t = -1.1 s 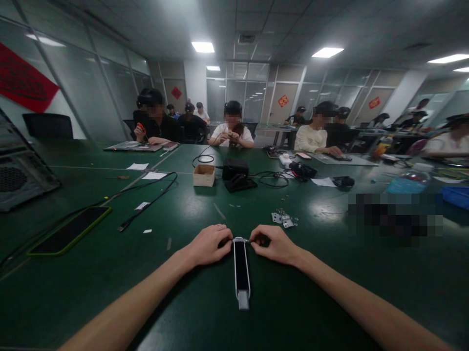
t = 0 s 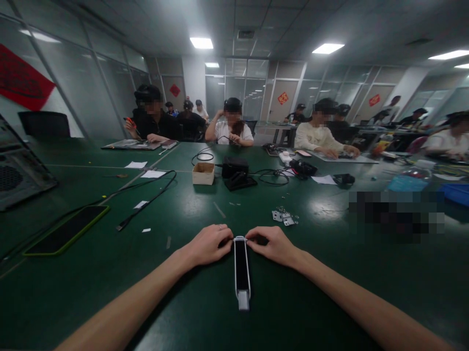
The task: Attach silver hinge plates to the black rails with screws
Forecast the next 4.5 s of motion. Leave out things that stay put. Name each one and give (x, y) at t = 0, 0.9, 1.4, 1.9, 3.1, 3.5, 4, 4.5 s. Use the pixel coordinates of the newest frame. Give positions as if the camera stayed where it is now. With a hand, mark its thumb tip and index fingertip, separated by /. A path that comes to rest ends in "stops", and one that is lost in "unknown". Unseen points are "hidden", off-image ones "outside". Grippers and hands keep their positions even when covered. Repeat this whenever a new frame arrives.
right hand: (249, 244)/(244, 240) (299, 216)/(296, 217) (296, 212)/(299, 217) (254, 241)/(251, 243) (253, 246)/(251, 240) (250, 244)/(246, 241) (253, 245)/(247, 234) (294, 211)/(291, 212)

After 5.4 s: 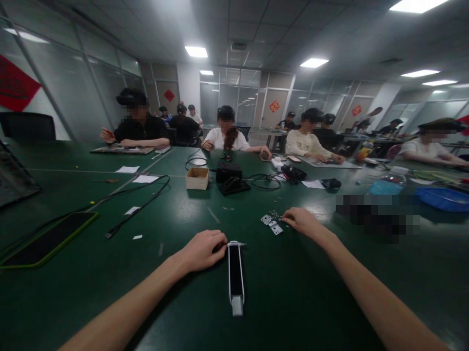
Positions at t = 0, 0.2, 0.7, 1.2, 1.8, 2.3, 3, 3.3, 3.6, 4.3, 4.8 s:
right hand: (284, 219)/(283, 221) (287, 220)/(286, 223) (292, 223)/(292, 227) (269, 225)/(269, 225) (247, 248)/(243, 246) stops

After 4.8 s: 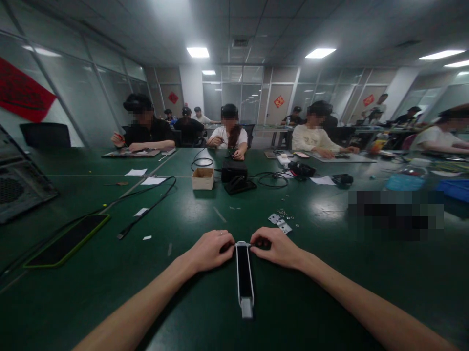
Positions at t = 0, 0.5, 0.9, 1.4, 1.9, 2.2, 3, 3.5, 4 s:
right hand: (252, 250)/(251, 246) (288, 210)/(283, 208) (294, 217)/(290, 217) (276, 217)/(273, 218) (259, 247)/(256, 247) (258, 248)/(257, 249) (256, 246)/(256, 247) (255, 251)/(253, 245) (253, 250)/(252, 247)

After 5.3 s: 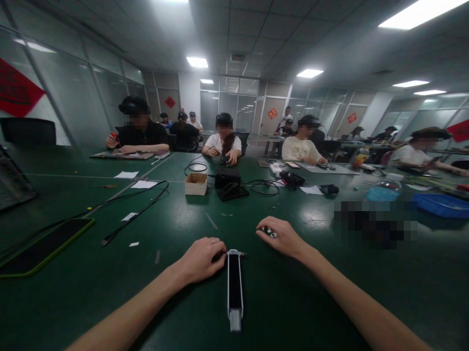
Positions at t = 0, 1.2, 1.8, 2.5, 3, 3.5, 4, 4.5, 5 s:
left hand: (224, 256)/(225, 257) (225, 252)/(228, 242) (223, 250)/(226, 238) (230, 253)/(232, 253) (219, 248)/(227, 242) (221, 253)/(225, 252) (223, 254)/(225, 252) (224, 255)/(225, 252) (228, 257)/(229, 250)
right hand: (259, 233)/(258, 232) (279, 226)/(276, 226) (279, 226)/(273, 220) (242, 254)/(243, 259) (244, 250)/(244, 247) (248, 254)/(246, 253) stops

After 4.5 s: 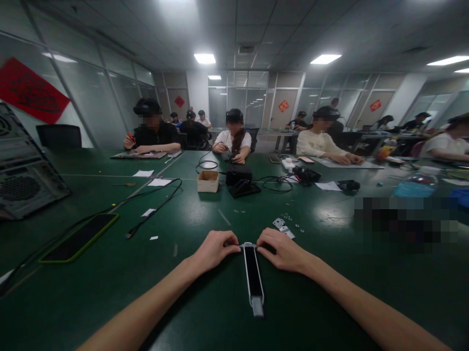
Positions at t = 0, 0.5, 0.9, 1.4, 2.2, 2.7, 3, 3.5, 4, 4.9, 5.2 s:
left hand: (238, 250)/(238, 247) (242, 252)/(242, 245) (242, 249)/(241, 242) (240, 246)/(241, 241) (239, 246)/(241, 241) (238, 244)/(241, 238) (240, 247)/(243, 242) (238, 246)/(241, 242) (238, 245)/(242, 243) (250, 249)/(248, 248) (240, 247)/(242, 244)
right hand: (259, 249)/(258, 249) (259, 251)/(257, 249) (294, 213)/(291, 212) (291, 217)/(288, 216) (292, 219)/(291, 222) (290, 218)/(286, 216) (283, 217)/(277, 216) (294, 222)/(289, 221) (289, 222)/(291, 226) (251, 246)/(251, 251) (259, 241)/(258, 245)

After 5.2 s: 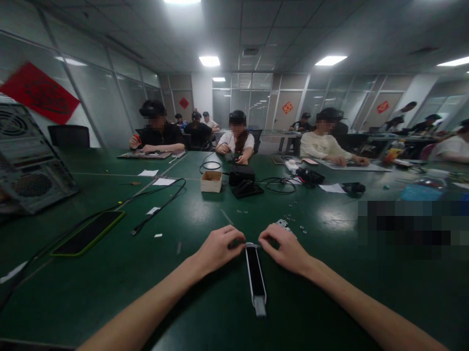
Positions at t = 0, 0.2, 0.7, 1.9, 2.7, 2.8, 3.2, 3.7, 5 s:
right hand: (261, 241)/(260, 244) (266, 244)/(264, 245) (262, 248)/(261, 251) (303, 215)/(300, 215) (298, 222)/(304, 230) (298, 221)/(302, 227) (290, 213)/(290, 216) (254, 244)/(253, 248) (265, 249)/(264, 250)

